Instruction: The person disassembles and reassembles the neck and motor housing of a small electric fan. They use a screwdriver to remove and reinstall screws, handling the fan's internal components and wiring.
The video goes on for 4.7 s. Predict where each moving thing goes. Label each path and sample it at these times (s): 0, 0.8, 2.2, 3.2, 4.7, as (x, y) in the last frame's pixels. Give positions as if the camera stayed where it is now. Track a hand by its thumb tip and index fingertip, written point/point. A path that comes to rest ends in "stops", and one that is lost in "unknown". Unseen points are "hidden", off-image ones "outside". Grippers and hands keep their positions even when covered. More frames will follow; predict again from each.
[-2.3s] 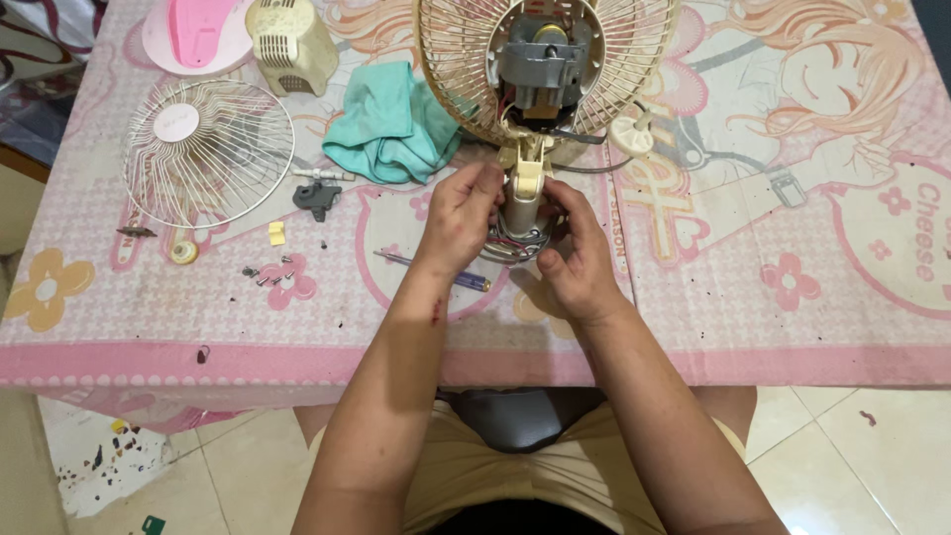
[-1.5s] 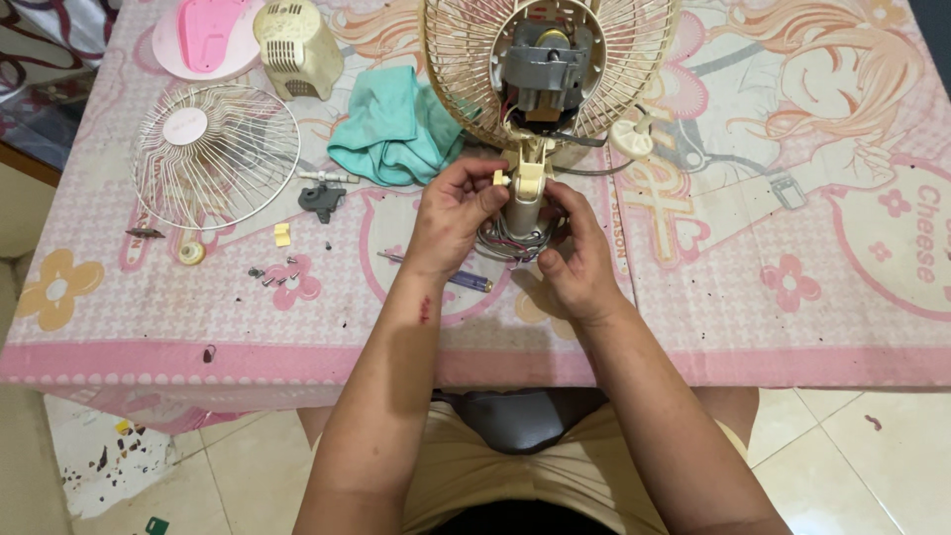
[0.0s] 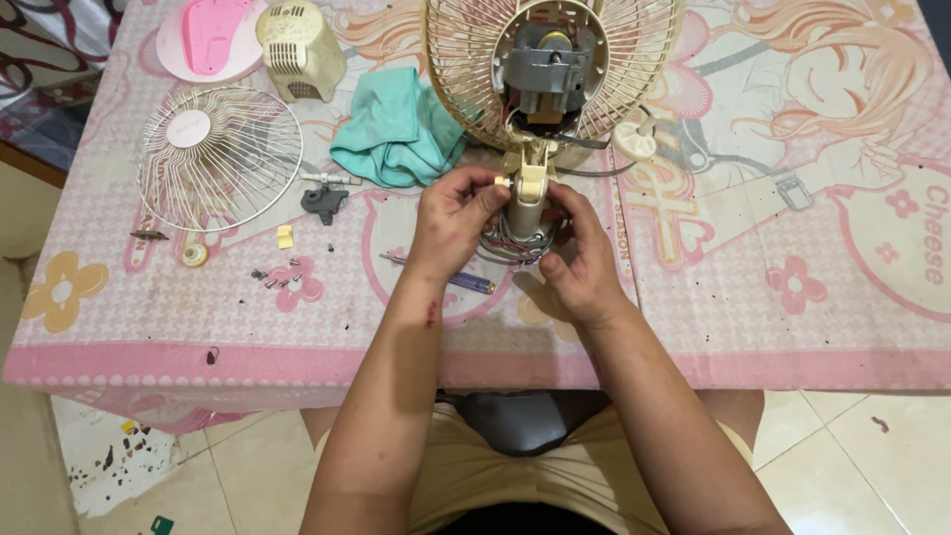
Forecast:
left hand: (503, 189)/(506, 183) (496, 177)/(504, 196) (511, 206)/(509, 166) (512, 210)/(500, 164) (508, 205)/(508, 167)

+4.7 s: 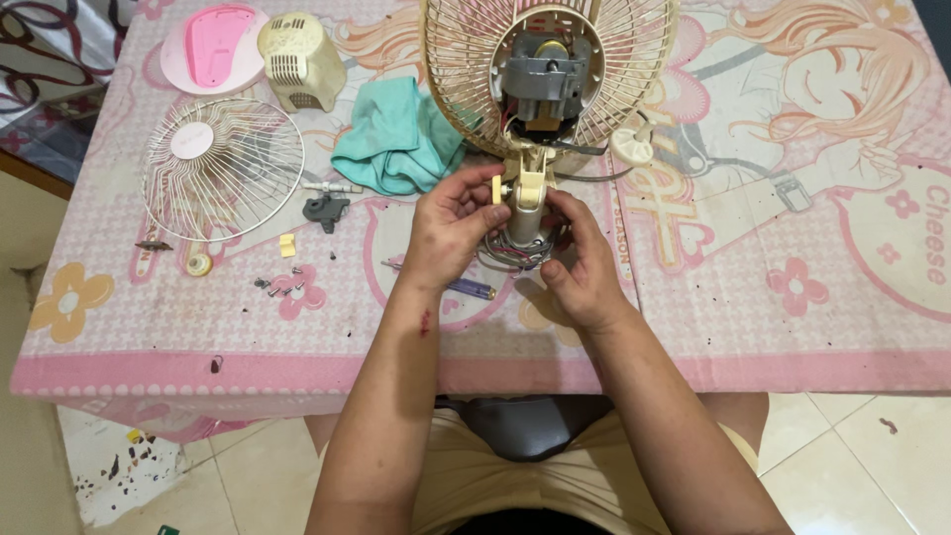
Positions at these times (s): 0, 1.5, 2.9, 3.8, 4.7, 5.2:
left hand: (504, 210)/(503, 171) (500, 203)/(501, 173) (484, 176)/(500, 204) (490, 180)/(500, 202) (496, 191)/(498, 194) (498, 219)/(488, 176)

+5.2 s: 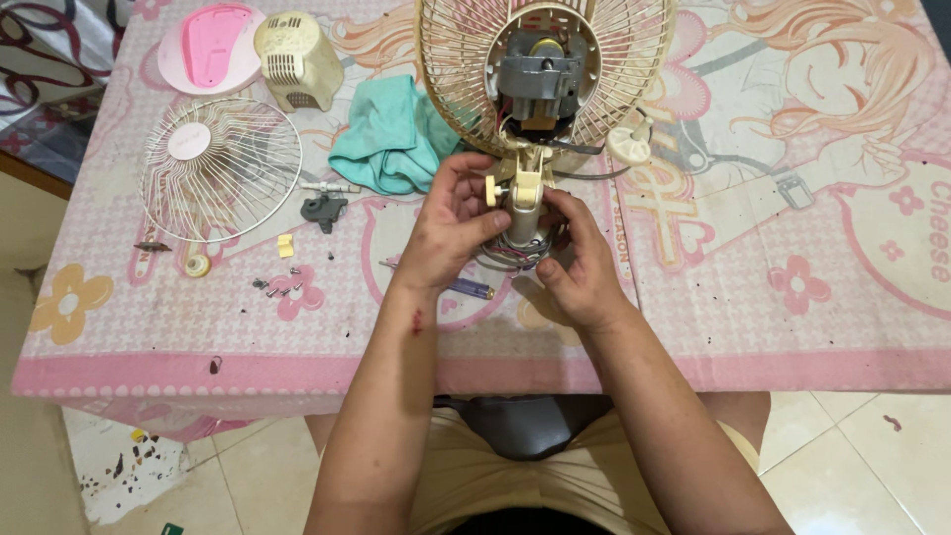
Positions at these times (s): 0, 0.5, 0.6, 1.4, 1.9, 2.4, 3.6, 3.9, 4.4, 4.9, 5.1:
left hand: (497, 219)/(486, 175) (488, 188)/(492, 203) (481, 183)/(493, 204) (489, 190)/(490, 200) (498, 212)/(491, 174) (491, 181)/(499, 195) (474, 170)/(494, 203) (500, 210)/(491, 171) (477, 179)/(491, 214) (500, 204)/(497, 168) (489, 184)/(493, 193)

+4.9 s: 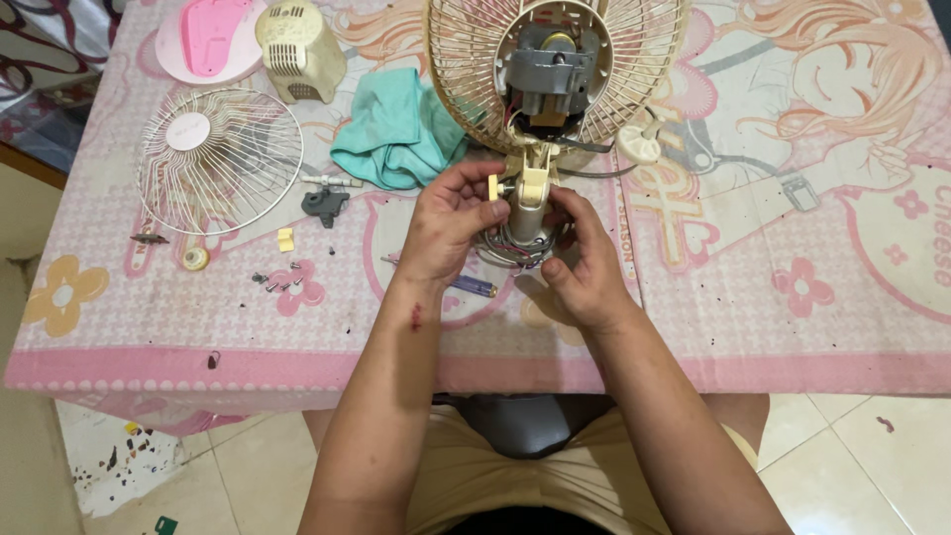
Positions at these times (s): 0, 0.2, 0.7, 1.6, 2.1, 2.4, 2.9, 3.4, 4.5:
left hand: (503, 204)/(500, 168) (492, 184)/(496, 193) (497, 195)/(492, 165) (498, 198)/(490, 164) (495, 201)/(499, 183) (481, 172)/(496, 202) (491, 188)/(494, 185) (496, 203)/(488, 168) (484, 179)/(492, 197)

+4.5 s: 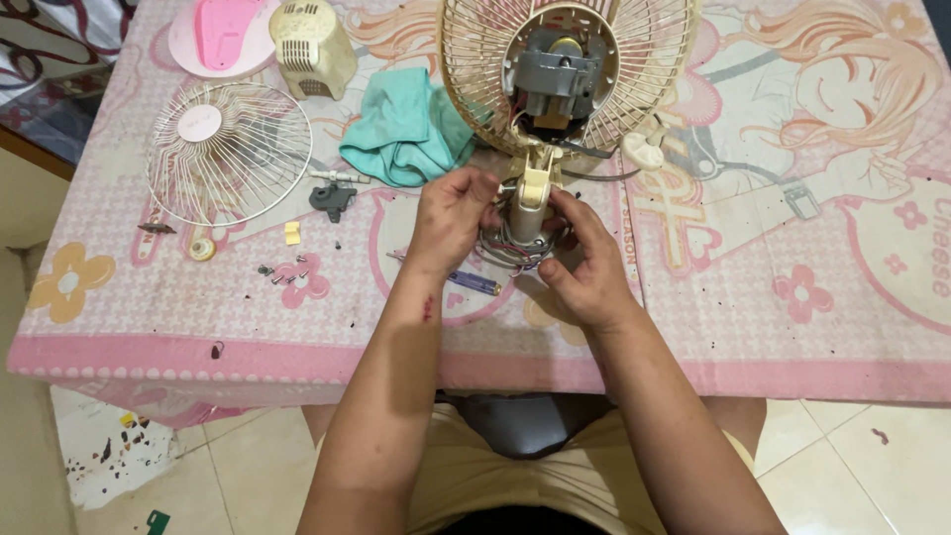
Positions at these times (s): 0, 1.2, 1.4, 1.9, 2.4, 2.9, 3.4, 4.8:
left hand: (492, 175)/(499, 193) (500, 196)/(498, 167) (498, 190)/(499, 170) (496, 197)/(487, 172) (498, 202)/(494, 174) (502, 184)/(498, 173) (485, 170)/(496, 200) (483, 167)/(494, 197)

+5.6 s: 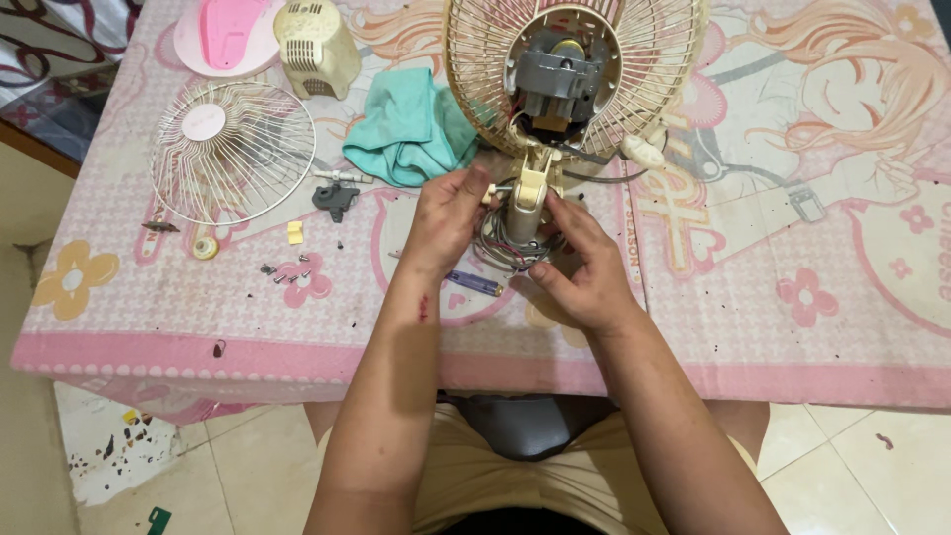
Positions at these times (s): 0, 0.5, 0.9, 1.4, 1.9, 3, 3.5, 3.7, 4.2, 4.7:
left hand: (479, 171)/(496, 198) (483, 173)/(485, 167) (489, 199)/(497, 173) (499, 211)/(492, 166) (489, 190)/(486, 171) (488, 189)/(492, 185) (496, 207)/(489, 171) (487, 169)/(497, 183) (495, 206)/(488, 171) (486, 207)/(477, 170)

